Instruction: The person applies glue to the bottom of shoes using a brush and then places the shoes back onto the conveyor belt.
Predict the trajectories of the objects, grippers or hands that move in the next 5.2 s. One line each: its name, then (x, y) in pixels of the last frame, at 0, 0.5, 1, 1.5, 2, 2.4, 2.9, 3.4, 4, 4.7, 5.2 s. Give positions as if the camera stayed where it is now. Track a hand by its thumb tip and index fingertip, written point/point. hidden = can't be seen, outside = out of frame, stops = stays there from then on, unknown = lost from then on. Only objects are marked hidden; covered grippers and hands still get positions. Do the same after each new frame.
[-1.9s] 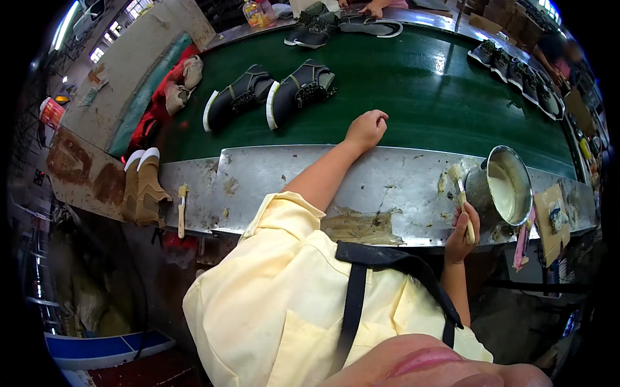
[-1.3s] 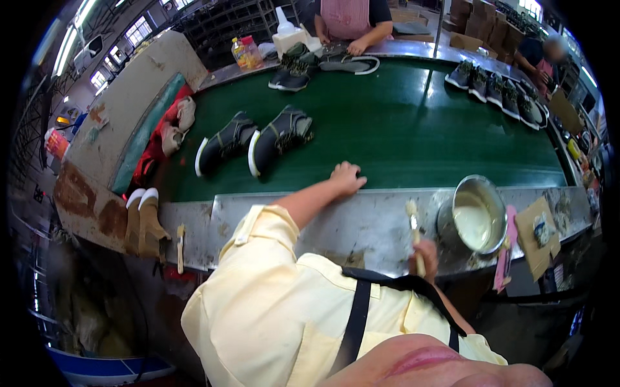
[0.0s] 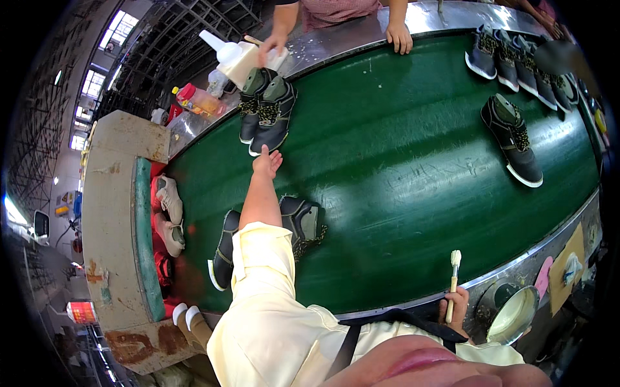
wooden-handled glue brush: (453, 285) (454, 283) (458, 299) (459, 321) (467, 351) (466, 385) (473, 343) (485, 343) (480, 341) (474, 345) (485, 340)
black shoe with white toe trim: (274, 118) (285, 110) (402, 176) (428, 224) (406, 287) outside (423, 371) (428, 357) (424, 368) outside outside
left hand: (263, 144)/(269, 150) (272, 143)/(278, 144) (407, 201)/(410, 204) (393, 220)/(431, 205) (381, 253)/(372, 215) (403, 368)/(426, 356) (426, 368)/(440, 350) (431, 364)/(440, 357) (431, 384)/(439, 354) (430, 382)/outside (436, 368)/(436, 338)
right hand: (442, 301)/(448, 296) (444, 299)/(450, 295) (446, 314)/(453, 309) (446, 332)/(454, 333) (450, 356)/(453, 363) outside/(457, 383) (463, 343)/(468, 342) (471, 341)/(478, 339) (466, 340)/(472, 339) (459, 347)/(462, 349) (471, 342)/(474, 344)

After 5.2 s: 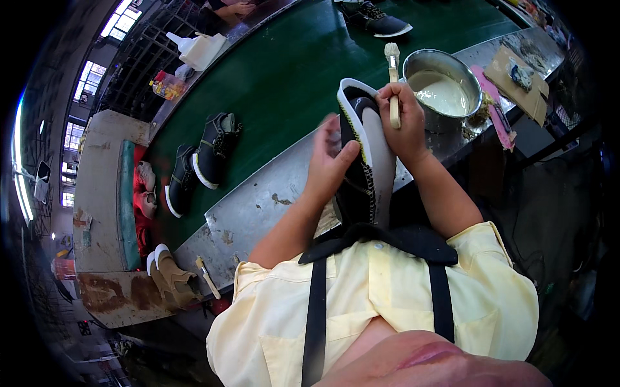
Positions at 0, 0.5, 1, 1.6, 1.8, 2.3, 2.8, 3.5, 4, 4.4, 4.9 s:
wooden-handled glue brush: (393, 83) (442, 75) (457, 94) (469, 81) (471, 80) (473, 83) (483, 69) (388, 81) (393, 113) (386, 90) (382, 84)
black shoe with white toe trim: (368, 155) (349, 149) (330, 125) (335, 128) (338, 127) (337, 126) (342, 127) (350, 127) stops
left hand: (358, 142)/(337, 110) (341, 156)/(345, 134) (338, 140)/(325, 110) (324, 135)/(326, 110) (328, 135)/(334, 109) (330, 139)/(330, 107) (338, 142)/(340, 107) (344, 140)/(346, 107) (342, 144)/(345, 109) (350, 150)/(352, 110) (344, 149)/(347, 109)
right hand: (383, 99)/(386, 95) (431, 80)/(431, 73) (446, 85)/(453, 97) (478, 66)/(469, 76) (481, 66)/(471, 75) (481, 69)/(471, 76) (508, 63)/(488, 62) (417, 53)/(390, 70) (404, 94)/(395, 112) (411, 61)/(390, 84) (403, 60)/(383, 74)

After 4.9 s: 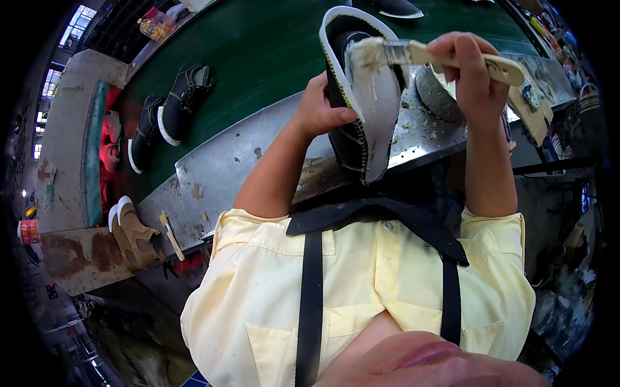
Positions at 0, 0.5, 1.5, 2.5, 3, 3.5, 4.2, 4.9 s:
wooden-handled glue brush: (431, 58) (448, 101) (442, 100) (443, 48) (432, 39) (409, 43) (426, 89) (391, 143)
black shoe with white toe trim: (364, 95) (354, 93) (359, 93) (382, 98) (381, 95) (376, 95) (365, 96) (365, 94)
left hand: (356, 115)/(361, 73) (342, 107)/(348, 72) (351, 105)/(352, 71) (371, 116)/(377, 78) (366, 103)/(380, 77) (353, 94)/(379, 70) (337, 79)/(364, 68) (345, 85)/(368, 61)
right hand: (465, 44)/(433, 49) (478, 92)/(453, 96) (452, 102)/(443, 95) (462, 43)/(444, 41) (441, 33)/(427, 28) (414, 44)/(411, 39) (435, 95)/(430, 88) (405, 175)/(398, 163)

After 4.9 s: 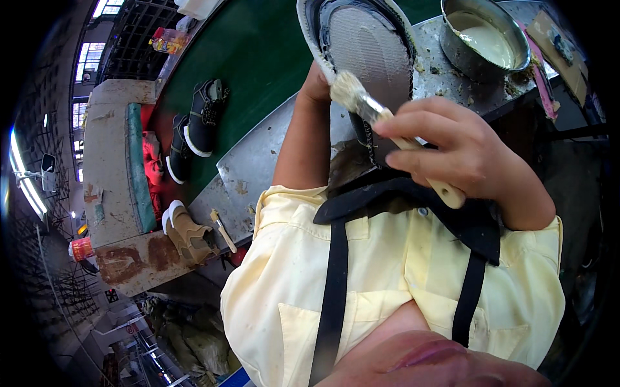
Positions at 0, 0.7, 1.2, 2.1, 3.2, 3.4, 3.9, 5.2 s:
wooden-handled glue brush: (392, 131) (402, 136) (406, 114) (483, 8) (463, 30) (487, 67) (409, 78) (455, 68)
black shoe with white toe trim: (368, 73) (373, 71) (377, 67) (402, 73) (389, 69) (384, 64) (386, 59) (337, 56)
left hand: (339, 69)/(365, 34) (356, 69)/(376, 28) (362, 75)/(381, 24) (389, 98)/(413, 20) (371, 71)/(376, 27) (370, 58)/(374, 37) (371, 64)/(374, 43) (308, 53)/(322, 41)
right hand: (415, 166)/(402, 155) (429, 170)/(417, 157) (434, 149)/(421, 143) (483, 12)/outside (474, 36)/(465, 23) (494, 66)/(486, 56) (431, 110)/(421, 99) (464, 71)/(459, 63)

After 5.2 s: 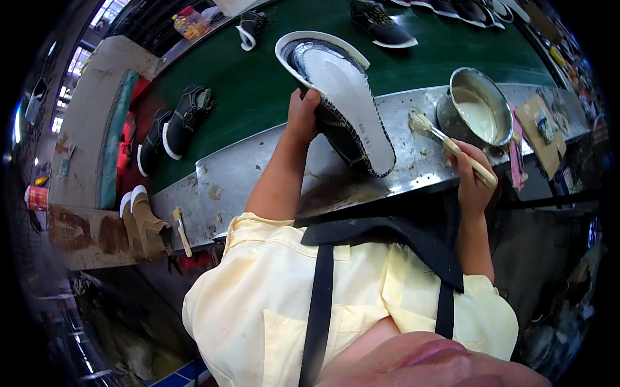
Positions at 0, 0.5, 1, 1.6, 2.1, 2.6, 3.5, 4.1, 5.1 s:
wooden-handled glue brush: (451, 147) (418, 66) (426, 134) (424, 147) (425, 146) (428, 147) (436, 138) stops
black shoe with white toe trim: (341, 103) (358, 110) (282, 69) (260, 69) stops
black shoe with white toe trim: (383, 25) (383, 25) (383, 25) (383, 25) (378, 29) (365, 54) (317, 88) (348, 124) (354, 117)
left hand: (314, 91)/(332, 81) (356, 143)/(359, 92) (233, 71)/(253, 62) (325, 47)/(322, 53) (359, 38)/(389, 24) (363, 75)/(386, 45) (270, 65)/(306, 55) (326, 124)/(353, 107) (337, 111)/(353, 91)
right hand: (460, 152)/(458, 143) (452, 54)/(433, 57) (425, 145)/(426, 136) (419, 163)/(421, 153) (418, 166)/(421, 155) (420, 163)/(425, 151) (432, 151)/(435, 142) stops

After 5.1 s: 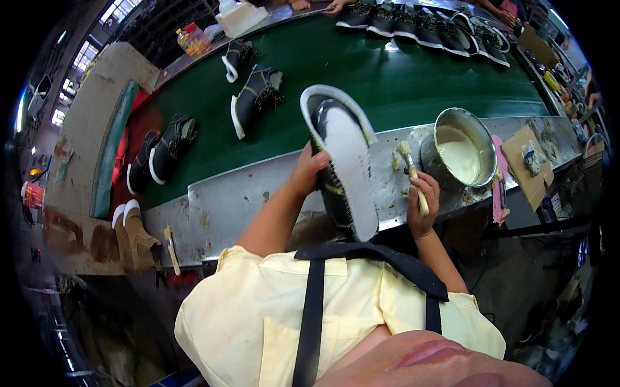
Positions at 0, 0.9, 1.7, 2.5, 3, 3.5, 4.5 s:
wooden-handled glue brush: (415, 178) (482, 149) (484, 142) (492, 137) (457, 137) (445, 181) (437, 189)
black shoe with white toe trim: (341, 161) (359, 157) (363, 158) (371, 159) (377, 164) (379, 166) (372, 162)
left hand: (325, 156)/(341, 133) (357, 172)/(359, 128) (350, 170)/(363, 123) (361, 175)/(371, 121) (368, 179)/(378, 129) (369, 187)/(382, 132) (359, 174)/(373, 125)
right hand: (412, 187)/(415, 179) (487, 142)/(486, 142) (499, 134)/(491, 136) (511, 138)/(502, 133) (490, 132)/(473, 126) (462, 174)/(453, 166) (444, 188)/(442, 183)

